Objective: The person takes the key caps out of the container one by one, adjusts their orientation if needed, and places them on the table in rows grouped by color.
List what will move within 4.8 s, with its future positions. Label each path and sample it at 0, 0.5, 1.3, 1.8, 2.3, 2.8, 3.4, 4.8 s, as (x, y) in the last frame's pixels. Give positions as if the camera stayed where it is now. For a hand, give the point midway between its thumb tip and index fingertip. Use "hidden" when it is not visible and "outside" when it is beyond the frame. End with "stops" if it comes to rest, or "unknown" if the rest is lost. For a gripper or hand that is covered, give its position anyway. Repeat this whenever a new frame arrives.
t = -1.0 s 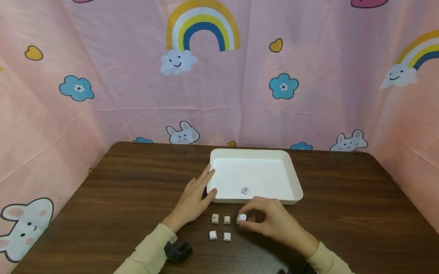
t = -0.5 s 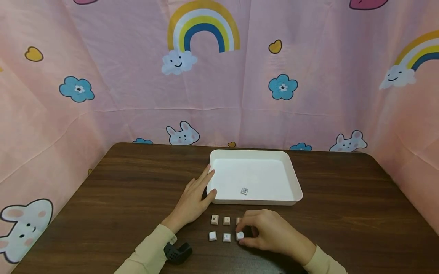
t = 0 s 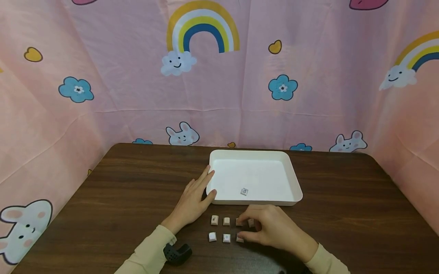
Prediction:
white key cap: (244, 192) (244, 192) hidden hidden hidden (254, 196) (254, 196) (254, 209)
right hand: (231, 229) (238, 207) (233, 205) (242, 205) (243, 202) (243, 196) (244, 197) (244, 211)

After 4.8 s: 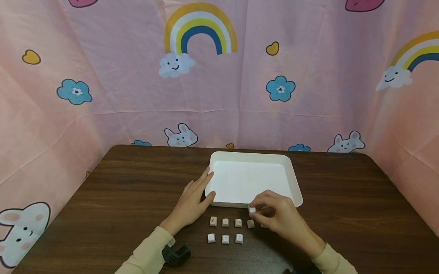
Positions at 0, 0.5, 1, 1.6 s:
white key cap: (252, 210) (253, 231) (252, 240) (253, 240)
right hand: (243, 212) (243, 231) (241, 242) (243, 240)

